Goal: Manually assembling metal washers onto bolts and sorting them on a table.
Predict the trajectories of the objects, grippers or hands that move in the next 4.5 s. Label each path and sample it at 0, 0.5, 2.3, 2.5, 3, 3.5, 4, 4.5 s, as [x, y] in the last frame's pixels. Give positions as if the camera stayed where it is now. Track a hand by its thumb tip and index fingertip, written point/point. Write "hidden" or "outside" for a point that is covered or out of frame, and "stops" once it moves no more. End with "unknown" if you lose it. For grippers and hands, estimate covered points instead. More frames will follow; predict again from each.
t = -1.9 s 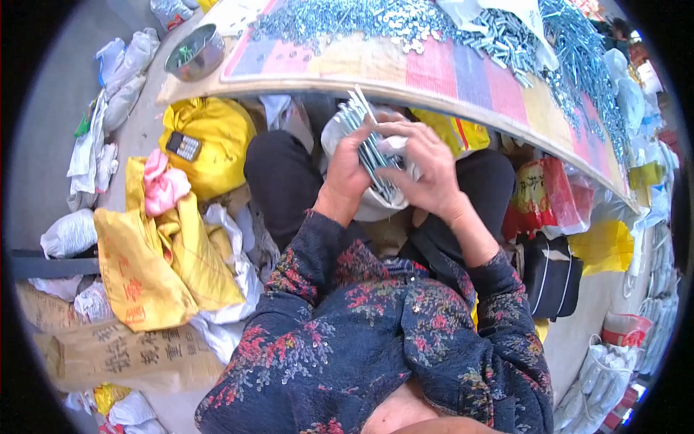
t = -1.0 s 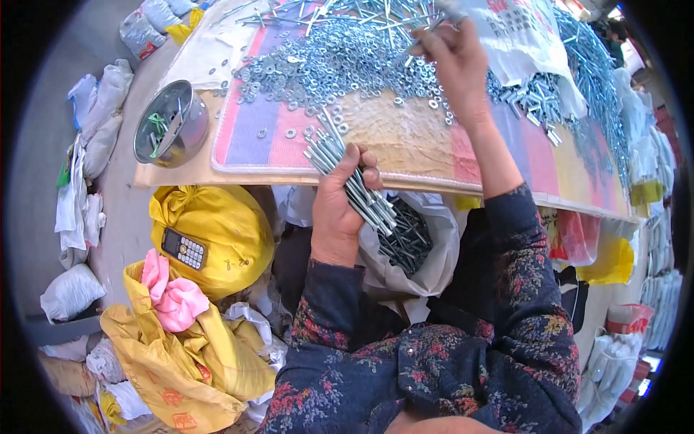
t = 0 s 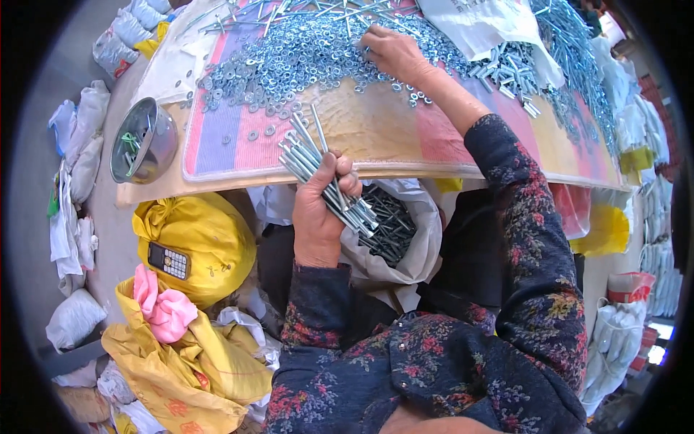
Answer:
bundle of long steel bolts: [325, 177] [349, 188] [341, 214] [326, 222] [297, 229] [337, 222] [326, 216] [322, 220]
long steel bolt: hidden [413, 130] [377, 166] [341, 161] [299, 164] [357, 162] [335, 150] [330, 156]
short metal sleeve: hidden hidden [375, 174] [343, 202] [308, 196] [356, 194] [340, 184] [335, 192]
left hand: [324, 153]/[335, 154] [369, 168]/[366, 163] [358, 198]/[362, 197] [331, 199]/[340, 194] [310, 207]/[311, 202] [354, 204]/[356, 202] [336, 191]/[343, 187] [334, 203]/[340, 198]
right hand: [373, 49]/[367, 42] [437, 74]/[431, 83] [372, 169]/[365, 164] [340, 203]/[332, 197] [300, 111]/[310, 101] [368, 116]/[365, 122] [466, 272]/[429, 251] [651, 321]/[652, 321]

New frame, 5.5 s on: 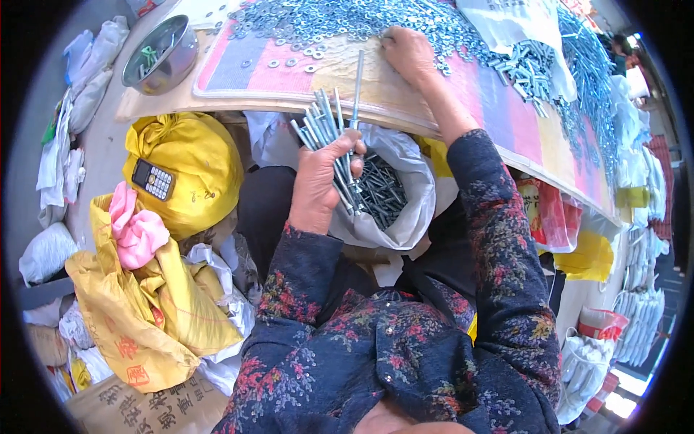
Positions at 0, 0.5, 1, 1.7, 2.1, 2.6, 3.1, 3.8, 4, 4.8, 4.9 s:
bundle of long steel bolts: [331, 146] [351, 158] [364, 152] [371, 159] [361, 156] [355, 158] [333, 143] [325, 139] [341, 153] [363, 174] [366, 174]
long steel bolt: [358, 91] [393, 107] [408, 107] [413, 111] [404, 111] [398, 115] [362, 86] [351, 78] [371, 89] hidden hidden
short metal sleeve: [355, 124] [380, 140] [392, 139] [398, 143] [389, 140] [384, 142] [355, 115] [363, 120] [366, 121] hidden hidden
left hand: [351, 137]/[353, 134] [374, 149]/[377, 146] [391, 148]/[390, 144] [394, 152]/[394, 150] [386, 149]/[385, 147] [380, 150]/[380, 149] [355, 129]/[354, 126] [352, 126]/[355, 123] [357, 130]/[365, 128] [391, 168]/[391, 162] [391, 176]/[394, 170]
right hand: [385, 42]/[388, 40] [414, 69]/[400, 73] [462, 77]/[457, 65] [492, 86]/[493, 80] [454, 71]/[460, 78] [413, 89]/[414, 90] [425, 97]/[379, 96] [386, 157]/[364, 130] [421, 97]/[402, 80] [394, 137]/[385, 143] [414, 125]/[407, 132]

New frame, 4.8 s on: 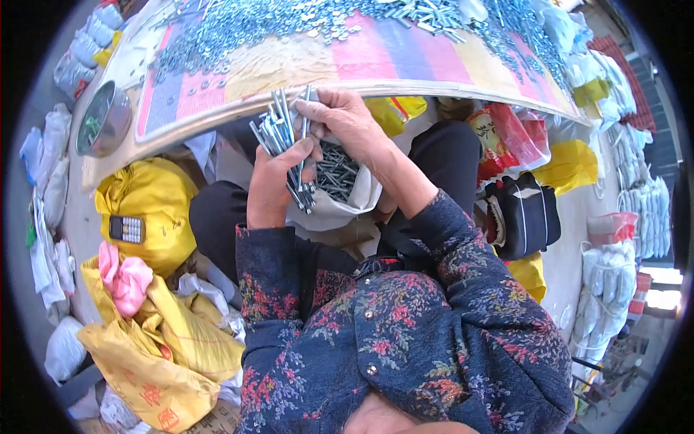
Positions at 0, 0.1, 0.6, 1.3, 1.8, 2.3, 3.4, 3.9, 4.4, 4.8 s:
bundle of long steel bolts: [286, 150] [291, 149] [304, 142] [303, 141] [269, 154] [226, 171] [254, 147] [277, 140] [300, 144] [284, 134]
long steel bolt: [307, 114] [319, 110] [340, 95] [334, 92] [291, 95] [211, 115] [251, 86] [298, 84] [321, 93] [304, 79]
short metal sleeve: hidden hidden hidden [363, 43] [290, 117] [227, 141] hidden [296, 116] [319, 126] [304, 109]
left hand: [308, 134]/[309, 130] [313, 142]/[316, 137] [329, 136]/[329, 134] [326, 132]/[327, 133] [289, 135]/[292, 137] [225, 148]/[240, 140] [264, 122]/[270, 117] [299, 124]/[300, 123] [320, 131]/[323, 131] [306, 118]/[303, 116]
right hand: [300, 106]/[297, 115] [317, 89]/[314, 98] [408, 26]/[413, 23] [368, 41]/[359, 44] [289, 97]/[285, 98] [224, 60]/[225, 56] [287, 109]/[267, 96] [300, 47]/[304, 54] [328, 55]/[327, 64] [362, 28]/[362, 27]

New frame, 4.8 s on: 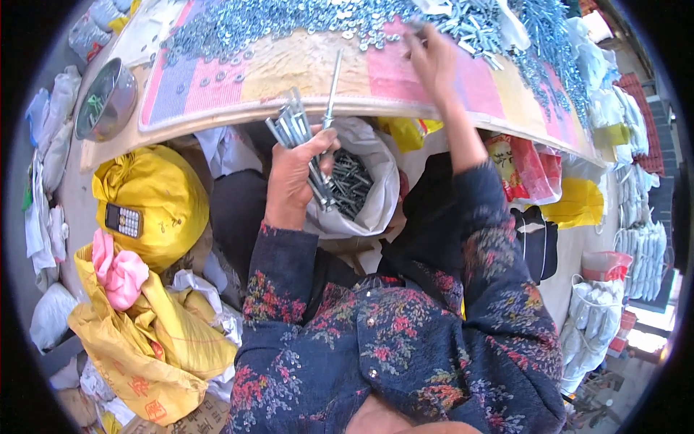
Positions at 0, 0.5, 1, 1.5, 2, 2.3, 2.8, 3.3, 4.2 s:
bundle of long steel bolts: [303, 146] [313, 149] [297, 148] [270, 142] [292, 144] [280, 151] [267, 157] [317, 171] [328, 154]
long steel bolt: [333, 89] [351, 91] [324, 87] [279, 80] [319, 82] [296, 88] hidden hidden hidden
long steel bolt: hidden hidden hidden hidden hidden hidden hidden [362, 121] [369, 107]
short metal sleeve: [327, 123] [340, 128] [321, 124] [285, 109] [317, 115] [298, 118] hidden hidden hidden
left hand: [329, 134]/[325, 129] [340, 141]/[339, 137] [327, 136]/[325, 133] [293, 122]/[292, 116] [323, 129]/[322, 127] [296, 133]/[300, 129] [300, 151]/[301, 146] [344, 162]/[347, 165] [357, 148]/[358, 152]
right hand: [402, 40]/[402, 38] [379, 42]/[377, 52] [321, 102]/[321, 103] [388, 87]/[316, 91] [379, 67]/[335, 70] [357, 92]/[330, 71] [337, 145]/[344, 136] [376, 84]/[367, 95] [429, 50]/[423, 58]

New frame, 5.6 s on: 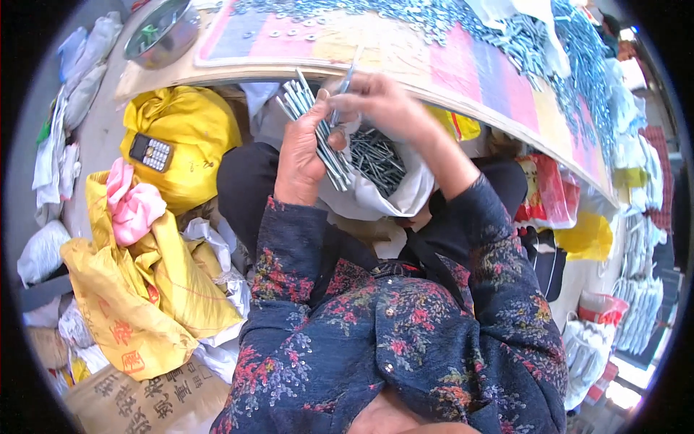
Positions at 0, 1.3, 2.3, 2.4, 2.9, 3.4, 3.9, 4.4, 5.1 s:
bundle of long steel bolts: [314, 130] [312, 115] [362, 126] [363, 127] [366, 121] [367, 118] [374, 129] [355, 122] [317, 113]
long steel bolt: [347, 82] [323, 47] [402, 77] [404, 77] [403, 75] [407, 74] [419, 87] [396, 74] [337, 55]
short metal sleeve: [342, 92] hidden [391, 108] [392, 109] [395, 101] [396, 104] [403, 117] [384, 102] [337, 83]
left hand: [328, 99]/[332, 99] [330, 90]/[337, 88] [392, 114]/[389, 112] [392, 114]/[390, 112] [397, 107]/[395, 108] [397, 114]/[393, 110] [400, 128]/[396, 120] [390, 113]/[385, 111] [351, 95]/[349, 91]
right hand: [335, 92]/[329, 97] [341, 68]/[338, 60] [416, 44]/[408, 48] [418, 43]/[410, 46] [422, 58]/[424, 64] [449, 24]/[454, 29] [437, 56]/[435, 62] [412, 57]/[377, 64] [417, 88]/[387, 77]

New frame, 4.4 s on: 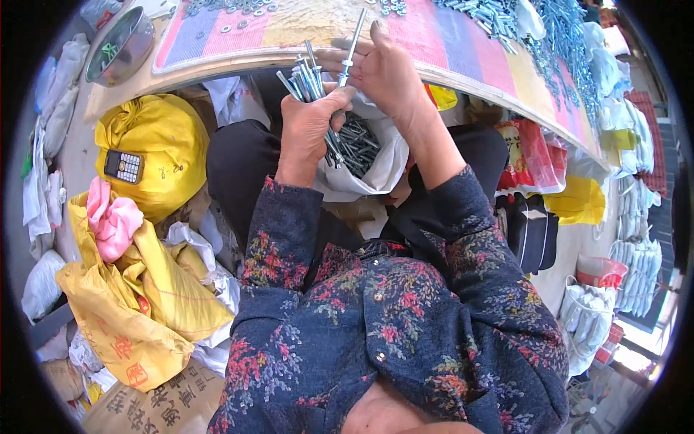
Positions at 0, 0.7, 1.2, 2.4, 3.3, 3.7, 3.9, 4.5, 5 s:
bundle of long steel bolts: [314, 103] [275, 100] [299, 113] [342, 123] [344, 114] [334, 116] [333, 116] [296, 108] [269, 117]
long steel bolt: [352, 49] [289, 39] [325, 48] hidden hidden hidden hidden hidden hidden
long steel bolt: hidden hidden hidden [382, 73] [389, 66] [378, 65] [381, 66] [331, 52] [273, 53]
short metal sleeve: [343, 79] [292, 66] [323, 77] hidden hidden hidden hidden hidden hidden
short metal sleeve: hidden hidden hidden hidden [434, 39] [426, 22] [424, 27] [338, 36] [277, 78]
left hand: [350, 90]/[345, 88] [308, 77]/[306, 73] [319, 91]/[326, 90] [362, 105]/[368, 112] [376, 103]/[376, 106] [365, 102]/[368, 104] [364, 103]/[366, 105] [326, 87]/[326, 92] [269, 80]/[288, 75]
right hand: [367, 30]/[334, 41] [367, 58]/[335, 53] [362, 49]/[340, 39] [409, 37]/[401, 49] [442, 42]/[441, 34] [431, 27]/[429, 23] [432, 24]/[425, 24] [337, 28]/[337, 30] outside

